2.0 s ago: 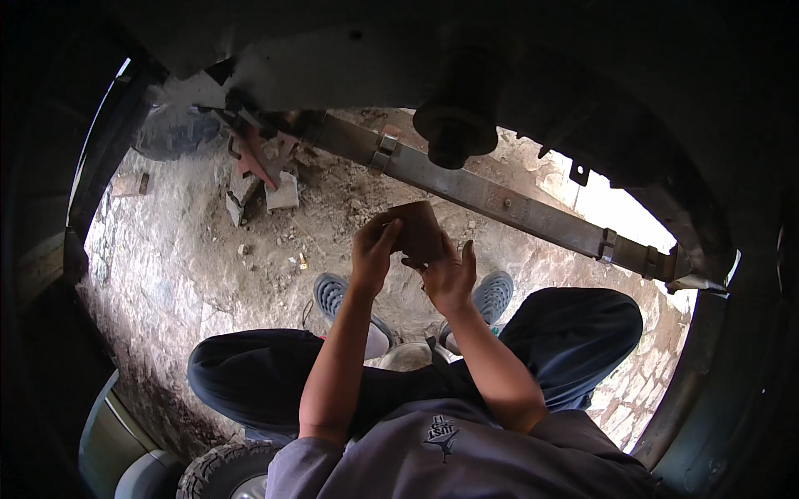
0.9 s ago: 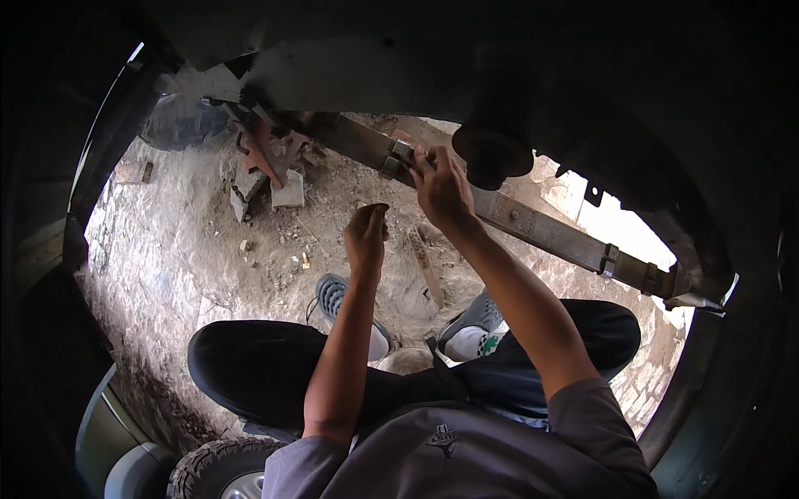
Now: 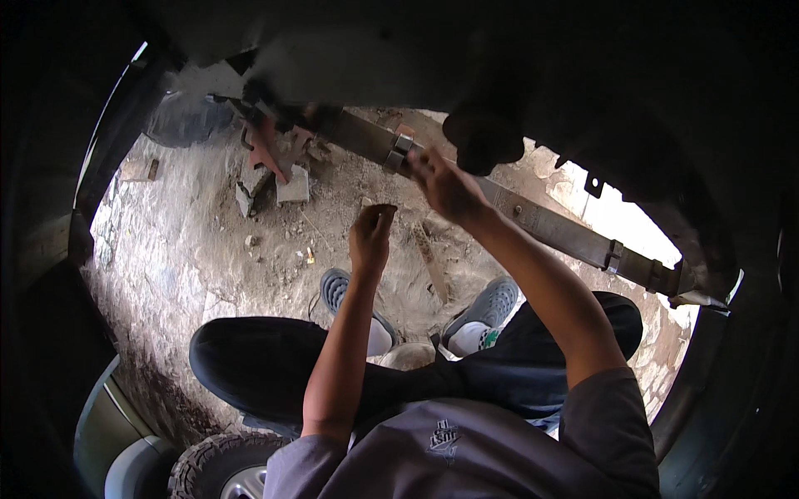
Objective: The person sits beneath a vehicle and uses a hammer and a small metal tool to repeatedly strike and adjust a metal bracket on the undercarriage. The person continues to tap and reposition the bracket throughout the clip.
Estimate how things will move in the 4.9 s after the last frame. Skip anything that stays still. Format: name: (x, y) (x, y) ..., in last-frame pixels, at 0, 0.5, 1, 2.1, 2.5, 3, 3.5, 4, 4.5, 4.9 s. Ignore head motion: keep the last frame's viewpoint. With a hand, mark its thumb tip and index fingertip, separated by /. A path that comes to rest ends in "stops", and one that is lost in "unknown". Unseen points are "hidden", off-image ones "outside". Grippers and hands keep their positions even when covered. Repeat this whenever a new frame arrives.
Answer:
brown sandpaper piece: (419, 162) (425, 156) (422, 164) (450, 206) (444, 205) (446, 195) (436, 170) (432, 156) (420, 165) (431, 154)
left hand: (391, 209)/(394, 209) (397, 206)/(402, 207) (399, 211)/(406, 214) (430, 203)/(431, 195) (431, 203)/(432, 200) (429, 185)/(434, 181) (396, 183)/(398, 194) (394, 153)/(387, 184) (397, 156)/(380, 188) (402, 156)/(376, 186)
right hand: (422, 175)/(416, 152) (426, 172)/(418, 148) (425, 172)/(417, 154) (438, 218)/(452, 189) (442, 228)/(445, 197) (449, 195)/(452, 179) (429, 175)/(427, 163) (425, 163)/(423, 155) (418, 170)/(417, 164) (421, 165)/(418, 150)

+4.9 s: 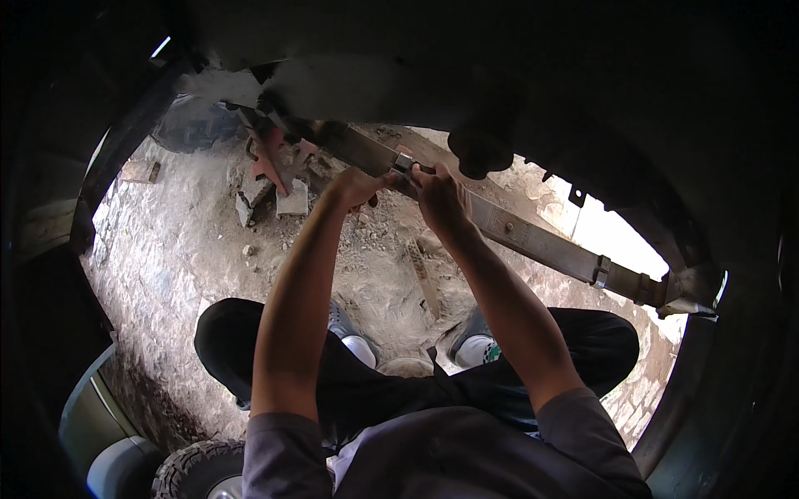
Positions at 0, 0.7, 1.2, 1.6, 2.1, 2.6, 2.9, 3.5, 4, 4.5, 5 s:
brown sandpaper piece: (424, 173) (429, 210) (435, 203) (430, 185) (427, 190) (425, 195) (431, 200) (436, 190) (432, 188) (419, 196) (396, 278)
left hand: (397, 175)/(371, 203) (392, 173)/(388, 217) (390, 173)/(402, 212) (390, 177)/(402, 214) (389, 179)/(397, 214) (387, 176)/(396, 212) (390, 174)/(395, 205) (394, 176)/(394, 204) (397, 173)/(395, 202) (395, 174)/(397, 203) (397, 182)/(386, 206)
right hand: (414, 184)/(412, 170) (413, 219)/(421, 203) (425, 207)/(426, 194) (426, 200)/(429, 178) (431, 206)/(428, 182) (428, 204)/(431, 188) (435, 207)/(438, 197) (437, 187)/(441, 187) (436, 189)/(441, 184) (429, 198)/(426, 180) (404, 289)/(400, 264)

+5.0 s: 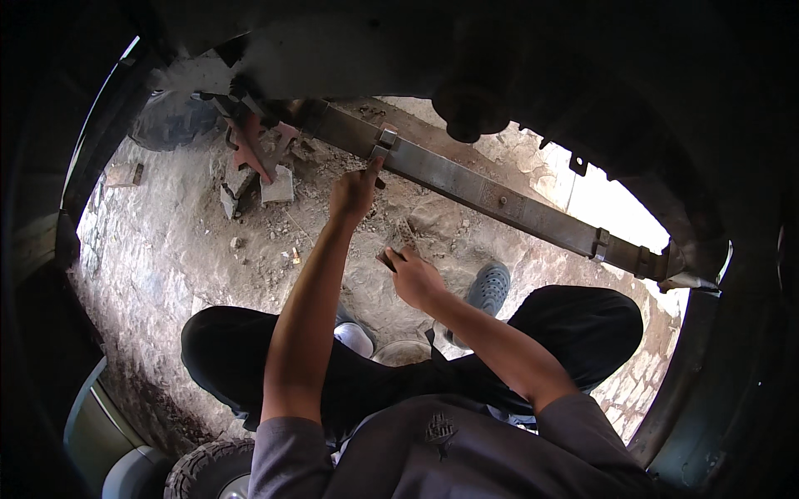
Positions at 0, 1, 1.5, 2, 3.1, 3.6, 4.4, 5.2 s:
brown sandpaper piece: (388, 259) (413, 160) (412, 150) (413, 162) (410, 150) (393, 156) (378, 156) (422, 173)
left hand: (383, 160)/(373, 185) (419, 193)/(421, 160) (439, 185)/(425, 142) (429, 200)/(423, 158) (424, 206)/(418, 149) (389, 215)/(409, 155) (372, 195)/(390, 151) (411, 223)/(429, 161)
right hand: (397, 270)/(392, 245) (420, 200)/(436, 181) (467, 217)/(488, 198) (480, 174)/(485, 179) stops

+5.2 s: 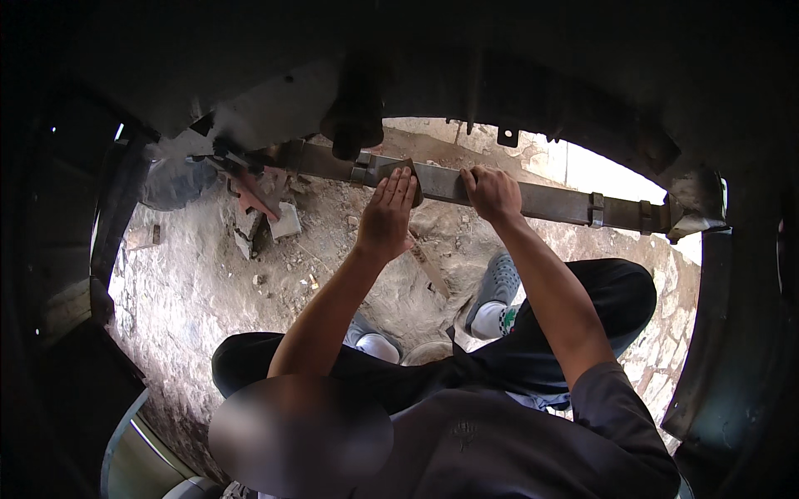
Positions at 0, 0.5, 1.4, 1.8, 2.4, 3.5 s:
brown sandpaper piece: (404, 182) (398, 164) (414, 162) (422, 164) (424, 185) (440, 173)
left hand: (407, 231)/(407, 170) (400, 204)/(407, 155) (426, 211)/(424, 157) (429, 212)/(428, 157) (442, 230)/(436, 180) (450, 195)/(451, 170)

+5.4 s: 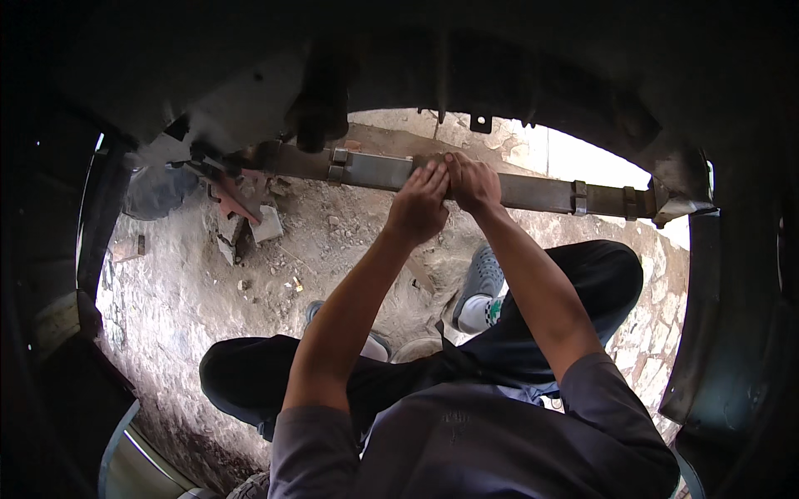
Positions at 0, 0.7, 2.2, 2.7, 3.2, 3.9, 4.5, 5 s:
brown sandpaper piece: (431, 171) (424, 157) (408, 155) (389, 154) (385, 170) (381, 145) (377, 162) (381, 173)
left hand: (437, 200)/(444, 172) (427, 187)/(434, 152) (404, 194)/(416, 150) (385, 193)/(395, 149) (376, 209)/(384, 164) (390, 180)/(384, 136) (382, 198)/(380, 154) (386, 202)/(388, 174)
right hand: (448, 156)/(449, 162) (460, 153)/(474, 174) stops

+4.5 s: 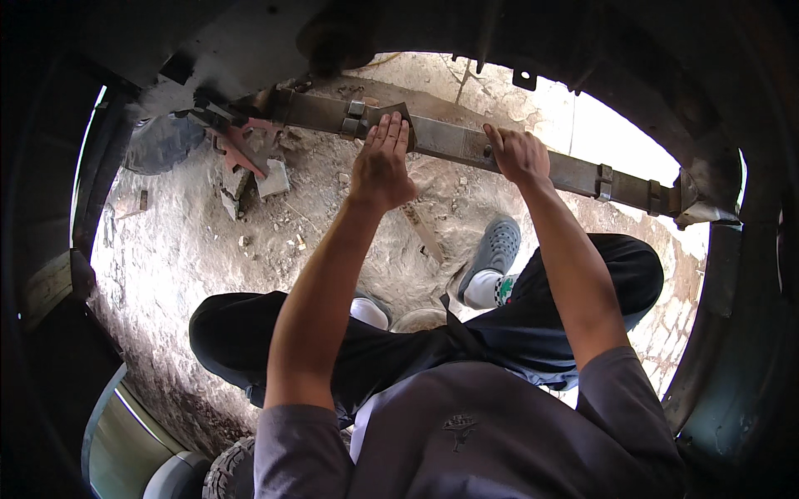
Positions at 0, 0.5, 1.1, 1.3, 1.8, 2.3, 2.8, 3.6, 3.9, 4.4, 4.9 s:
brown sandpaper piece: (393, 124) (397, 136) (383, 186) (385, 187) (394, 201) (404, 196) (457, 144) (406, 173) (440, 139) (433, 129) (418, 150)
left hand: (396, 162)/(398, 116) (400, 167)/(405, 138) (365, 204)/(367, 177) (365, 203)/(363, 178) (372, 204)/(374, 186) (393, 205)/(405, 202) (397, 198)/(402, 202) (391, 177)/(403, 164) (365, 156)/(401, 153) (340, 150)/(372, 156) (348, 118)/(353, 138)
right hand: (486, 126)/(495, 142) (483, 126)/(494, 144) (415, 153)/(410, 143) (406, 159)/(390, 159) (388, 197)/(384, 188) (385, 191)/(382, 188) (442, 148)/(443, 139) (405, 178)/(400, 163) (430, 154)/(420, 137) (426, 148)/(423, 127) (418, 156)/(411, 139)

